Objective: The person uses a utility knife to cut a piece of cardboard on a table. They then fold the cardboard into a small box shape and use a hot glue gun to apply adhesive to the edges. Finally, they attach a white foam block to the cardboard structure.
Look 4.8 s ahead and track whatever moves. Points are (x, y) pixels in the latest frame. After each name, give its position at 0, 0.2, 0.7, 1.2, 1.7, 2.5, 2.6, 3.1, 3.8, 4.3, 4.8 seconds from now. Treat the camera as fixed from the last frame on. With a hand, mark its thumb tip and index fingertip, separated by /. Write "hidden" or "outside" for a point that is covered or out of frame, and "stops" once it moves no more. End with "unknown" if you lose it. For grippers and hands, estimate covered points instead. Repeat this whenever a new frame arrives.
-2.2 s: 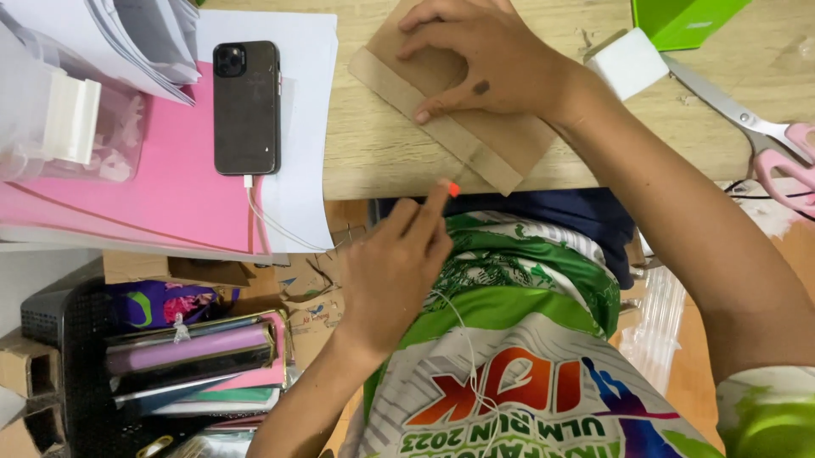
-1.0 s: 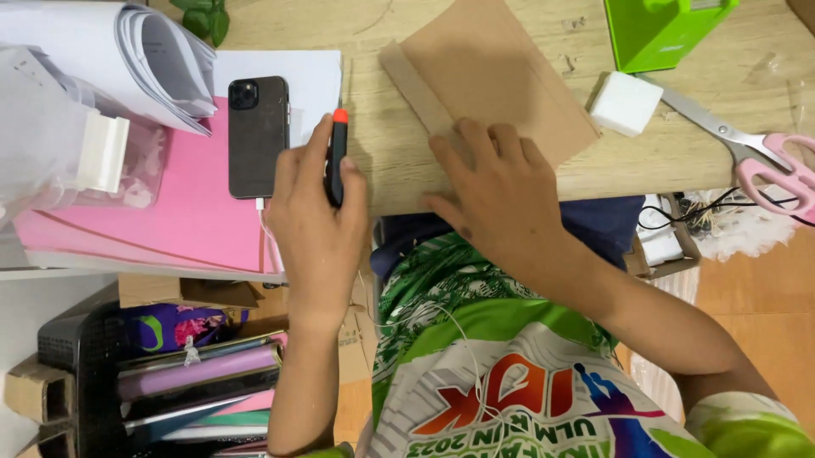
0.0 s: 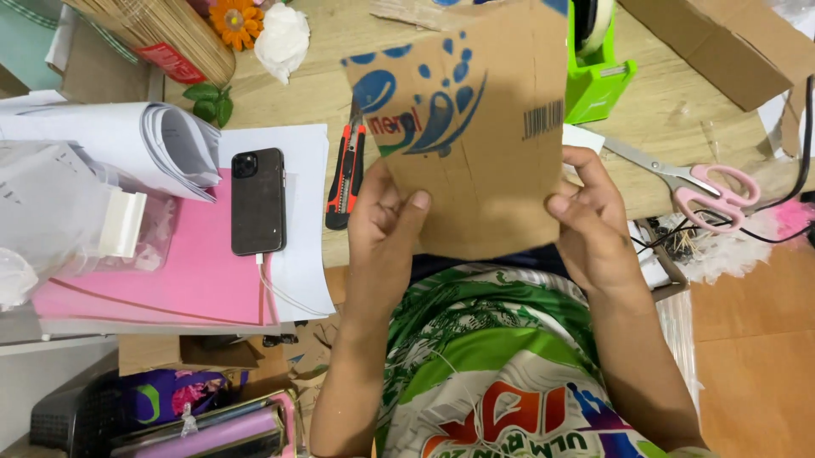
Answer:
brown cardboard piece with blue print: (471, 134) (486, 166) (494, 201) (499, 214) (459, 214) (480, 215) (478, 218) (488, 230) (494, 219) (497, 224) (494, 228)
left hand: (424, 193)/(403, 137) (428, 205)/(416, 146) (485, 244)/(438, 148) (472, 239)/(485, 183) (507, 283)/(457, 188) (508, 260)/(466, 196) (514, 266)/(469, 189) (474, 256)/(450, 201) (460, 228)/(461, 207) (441, 229)/(455, 209) (442, 237)/(411, 189)
right hand: (558, 198)/(559, 157) (571, 197)/(531, 164) (550, 232)/(524, 192) (527, 253)/(516, 198) (490, 270)/(494, 248) (514, 244)/(511, 224) (509, 247)/(505, 234) (528, 255)/(539, 232) (516, 238)/(530, 213) (515, 242)/(528, 221) (505, 245)/(512, 226)

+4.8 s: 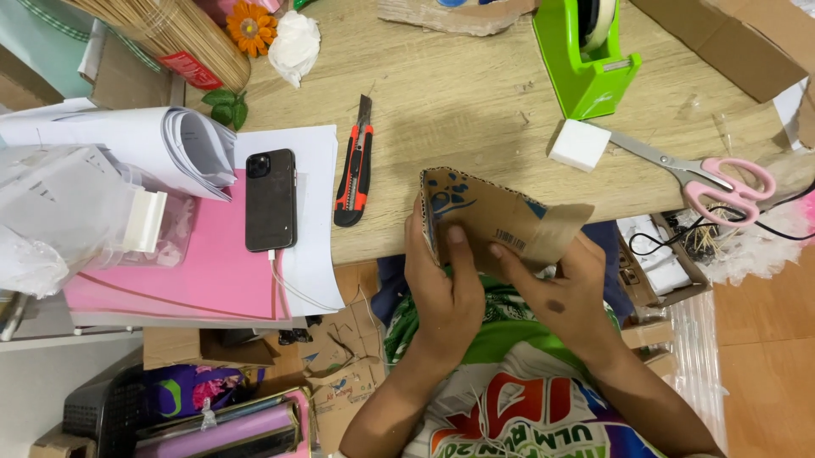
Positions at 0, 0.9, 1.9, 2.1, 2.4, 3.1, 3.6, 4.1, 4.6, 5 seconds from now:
brown cardboard piece with blue print: (494, 223) (501, 244) (510, 229) (516, 236) (497, 256) (467, 229) (475, 251) (487, 255) (483, 241) (445, 216)
left hand: (442, 231)/(412, 185) (523, 290)/(473, 221) (511, 314)/(463, 192) (552, 311)/(459, 219) (431, 221)/(439, 186) (500, 249)/(470, 186) (524, 298)/(485, 216) (524, 276)/(502, 233) (522, 260)/(500, 216) (473, 207)/(448, 174)
right hand: (506, 239)/(512, 221) (509, 236)/(509, 222) (499, 235)/(510, 224) (498, 245)/(522, 246) (559, 271)/(539, 242) (504, 248)/(553, 194) (504, 287)/(514, 247) (525, 278)/(523, 213) (512, 257)/(522, 227) (469, 267)/(487, 210)

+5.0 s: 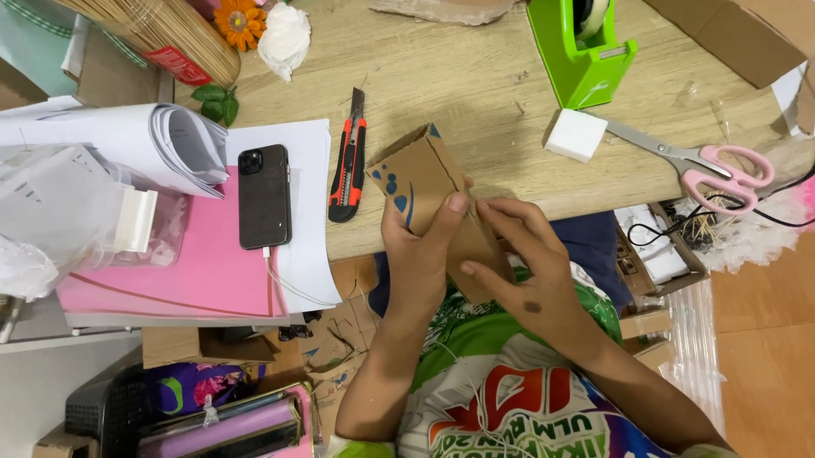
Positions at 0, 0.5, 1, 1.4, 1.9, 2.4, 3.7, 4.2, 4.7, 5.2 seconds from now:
brown cardboard piece with blue print: (439, 210) (430, 207) (422, 207) (424, 208) (458, 165) (465, 175) (491, 168) stops
pink hot glue gun: hidden hidden hidden hidden hidden hidden outside outside (786, 104) (654, 124)
left hand: (468, 199)/(442, 166) (463, 190)/(453, 170) (420, 189)/(417, 156) (417, 193)/(412, 151) (468, 184)/(409, 120) (400, 166)/(409, 156) (418, 162)/(405, 127) (419, 160)/(403, 125) (426, 158)/(426, 143) (445, 166)/(419, 124)
right hand: (465, 261)/(482, 202) (476, 254)/(481, 202) (461, 288)/(443, 273) (460, 276)/(489, 305) (490, 230)/(520, 173) (538, 237)/(504, 224) (705, 135)/(701, 115) outside unknown

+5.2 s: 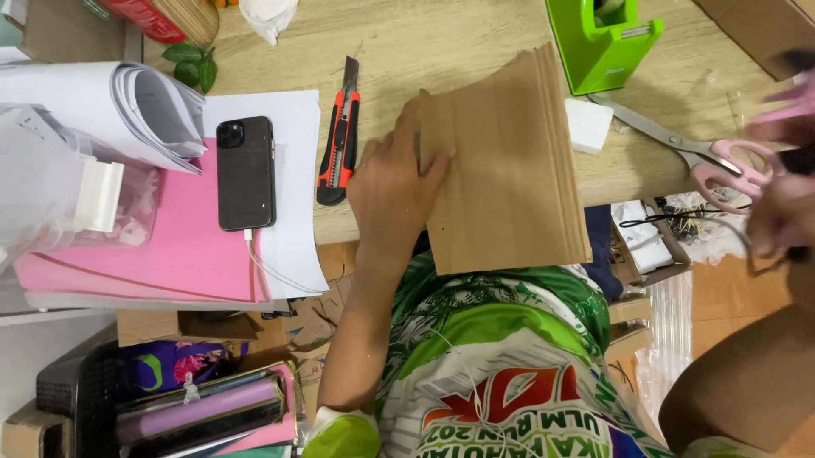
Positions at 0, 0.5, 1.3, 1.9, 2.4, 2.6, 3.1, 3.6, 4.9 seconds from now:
brown cardboard piece with blue print: (503, 165) (461, 234) (449, 228) (445, 230) (445, 231) (447, 231) (469, 223) (469, 223) (498, 220)
pink hot glue gun: (679, 119) (517, 138) (518, 149) (519, 153) (533, 148) (529, 147) (505, 139) (447, 161) (476, 183)
left hand: (447, 152)/(422, 105) (430, 175)/(428, 145) (437, 181)/(440, 165) (434, 179)/(439, 171) (432, 179)/(438, 163) (437, 165)/(431, 133) (493, 207)/(479, 171) (463, 189)/(472, 165) (453, 196)/(440, 200)

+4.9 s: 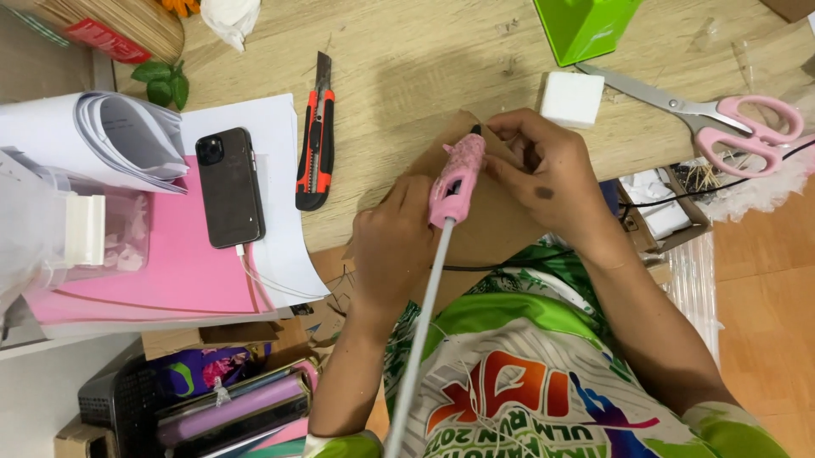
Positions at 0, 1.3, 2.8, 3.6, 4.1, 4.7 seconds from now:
pink hot glue gun: (458, 178) (459, 180) (454, 182) (446, 185) (460, 185) (460, 195)
left hand: (440, 191)/(428, 196) (442, 196)/(423, 197) (440, 195)/(419, 208) (422, 207)/(416, 213) (436, 209)/(427, 203) (455, 214)/(430, 213)
right hand: (481, 161)/(489, 132) (480, 161)/(485, 132) (488, 167)/(483, 126) (485, 160)/(481, 147) (482, 159)/(478, 148) (484, 160)/(474, 143)

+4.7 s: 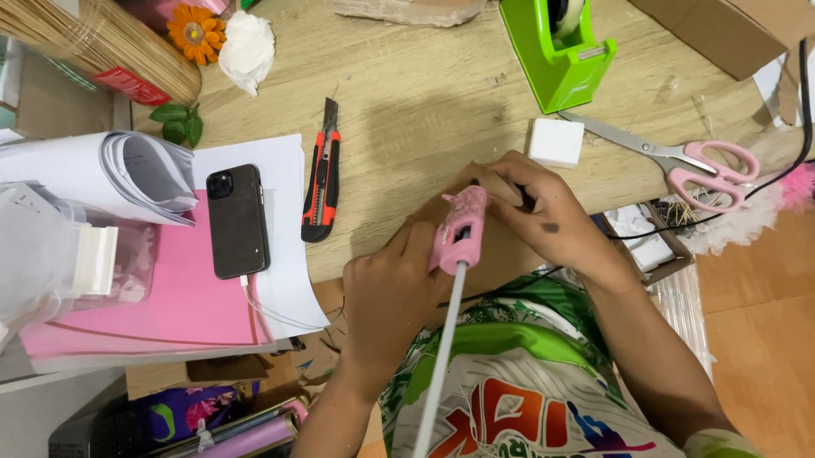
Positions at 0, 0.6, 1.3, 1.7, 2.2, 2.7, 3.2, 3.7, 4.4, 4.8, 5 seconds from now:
brown cardboard piece with blue print: (490, 254) (493, 253) (485, 253) (479, 249) (683, 183) (507, 256) (459, 245) (501, 268) (488, 274) (484, 274) (477, 273)
pink hot glue gun: (461, 229) (463, 224) (452, 218) (436, 220) (399, 157) stops
white foam block: (555, 142) (555, 142) (555, 142) (555, 142) (555, 142) (555, 142) (569, 140) (503, 226) (509, 242) (500, 233) (498, 239)
left hand: (455, 246)/(432, 246) (450, 246)/(434, 241) (455, 236)/(430, 223) (432, 246)/(417, 225) (388, 194)/(375, 160) (455, 244)/(461, 223) (403, 235)/(410, 241) (453, 256)/(451, 254) (442, 263)/(443, 239) (441, 257)/(442, 229) (444, 255)/(449, 224)
right hand: (481, 197)/(471, 182) (483, 197)/(471, 179) (480, 196)/(471, 178) (491, 193)/(483, 179) (811, 134)/(808, 81) (506, 187)/(500, 174) (557, 167)/(570, 106) (484, 248)/(498, 191) (489, 259)/(503, 216) (478, 246)/(488, 207) (476, 244)/(488, 203)

